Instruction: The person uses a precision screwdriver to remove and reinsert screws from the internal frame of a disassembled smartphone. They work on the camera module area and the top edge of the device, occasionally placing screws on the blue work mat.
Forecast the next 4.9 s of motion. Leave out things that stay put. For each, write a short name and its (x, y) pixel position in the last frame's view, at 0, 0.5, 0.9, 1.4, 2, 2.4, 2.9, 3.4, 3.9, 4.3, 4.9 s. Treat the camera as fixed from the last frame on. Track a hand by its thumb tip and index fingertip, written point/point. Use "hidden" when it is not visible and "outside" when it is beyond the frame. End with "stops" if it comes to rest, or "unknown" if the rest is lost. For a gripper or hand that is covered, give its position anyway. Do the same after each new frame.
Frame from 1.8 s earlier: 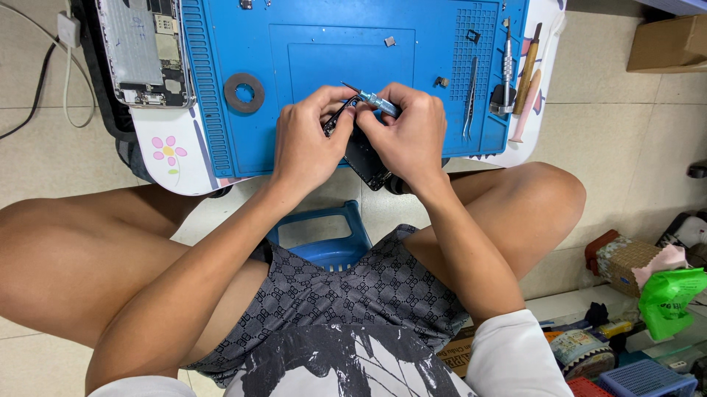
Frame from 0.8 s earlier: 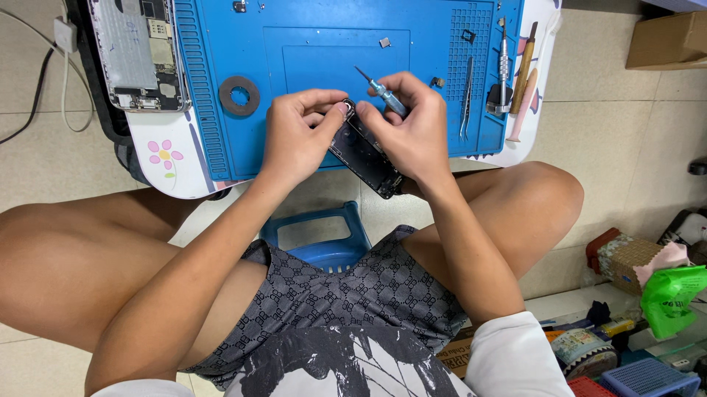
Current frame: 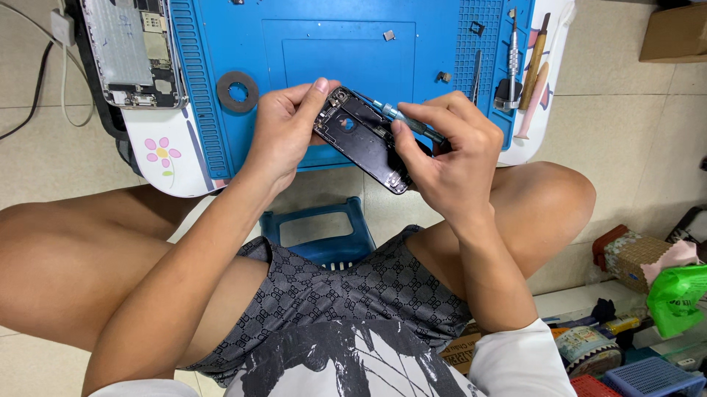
blue precision screwdriver: (402, 119) (388, 132) (376, 132) (375, 132) (374, 132) (375, 132) (375, 130) (371, 135) (370, 134) (378, 124) (382, 133)
left hand: (325, 81)/(336, 81) (324, 88)/(332, 84) (329, 93)/(338, 90) (329, 94)/(339, 92) (330, 94)/(340, 93) (330, 94)/(340, 93) (333, 91)/(343, 85) (325, 95)/(336, 82) (322, 98)/(331, 82) (343, 115)/(335, 79) (346, 123)/(336, 89)
right hand: (399, 115)/(398, 107) (385, 127)/(388, 121) (372, 130)/(376, 128) (370, 130)/(376, 129) (371, 130)/(375, 128) (372, 129)/(374, 126) (373, 129)/(373, 124) (371, 135)/(371, 127) (372, 132)/(367, 123) (386, 127)/(383, 112) (386, 140)/(392, 134)

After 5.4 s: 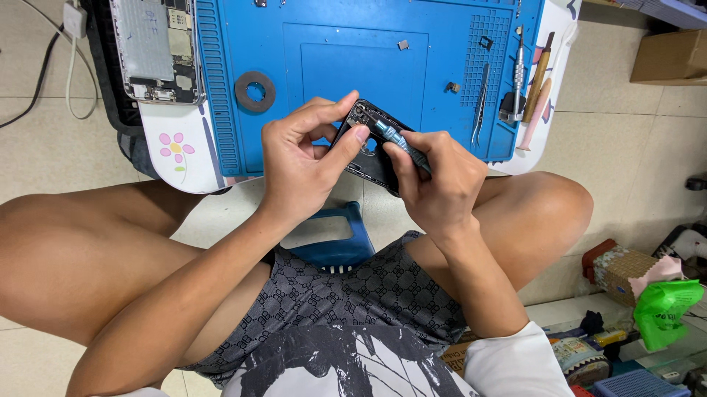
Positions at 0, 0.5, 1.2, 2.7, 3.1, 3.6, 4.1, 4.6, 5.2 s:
left hand: (361, 128)/(353, 95) (364, 130)/(357, 96) (360, 131)/(354, 98) (361, 133)/(360, 99) (362, 134)/(360, 100) (364, 138)/(363, 105) (363, 130)/(363, 98) stops
right hand: (393, 144)/(405, 139) (394, 143)/(407, 140) (398, 141)/(402, 144) (391, 147)/(395, 142) (387, 145)/(397, 140) (390, 150)/(401, 148) (377, 153)/(399, 142) (384, 145)/(397, 137) (386, 140)/(394, 136)

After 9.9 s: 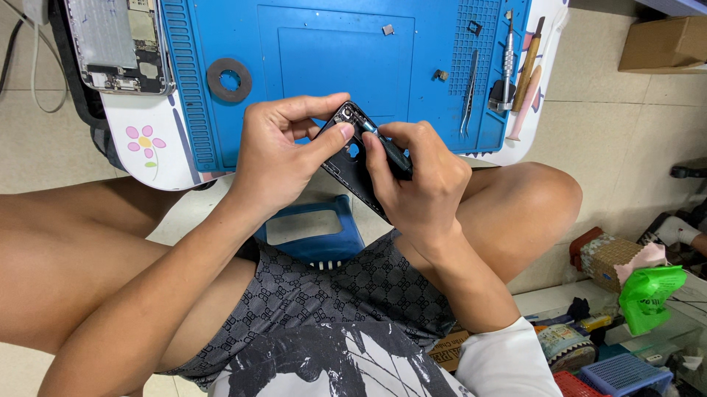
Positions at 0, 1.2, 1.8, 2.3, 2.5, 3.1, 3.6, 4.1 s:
black phone rear housing: (358, 159) (359, 169) (357, 139) (354, 135) (353, 135) (351, 133) (345, 128) (342, 129)
blue precision screwdriver: (382, 140) (392, 118) (399, 79) (390, 103) (387, 102) (401, 91) (392, 76) (371, 75)
left hand: (351, 128)/(347, 94) (349, 136)/(351, 100) (351, 103)/(350, 79) (335, 101)/(336, 63) (336, 102)/(337, 65) (340, 98)/(343, 68) (333, 99)/(334, 68) (329, 101)/(331, 67)
right hand: (371, 132)/(380, 132) (359, 122)/(366, 123) (381, 78)/(384, 77) (383, 102)/(382, 94) (377, 97)/(374, 90) (398, 89)/(394, 80) (385, 76)/(389, 69) (367, 76)/(372, 70)

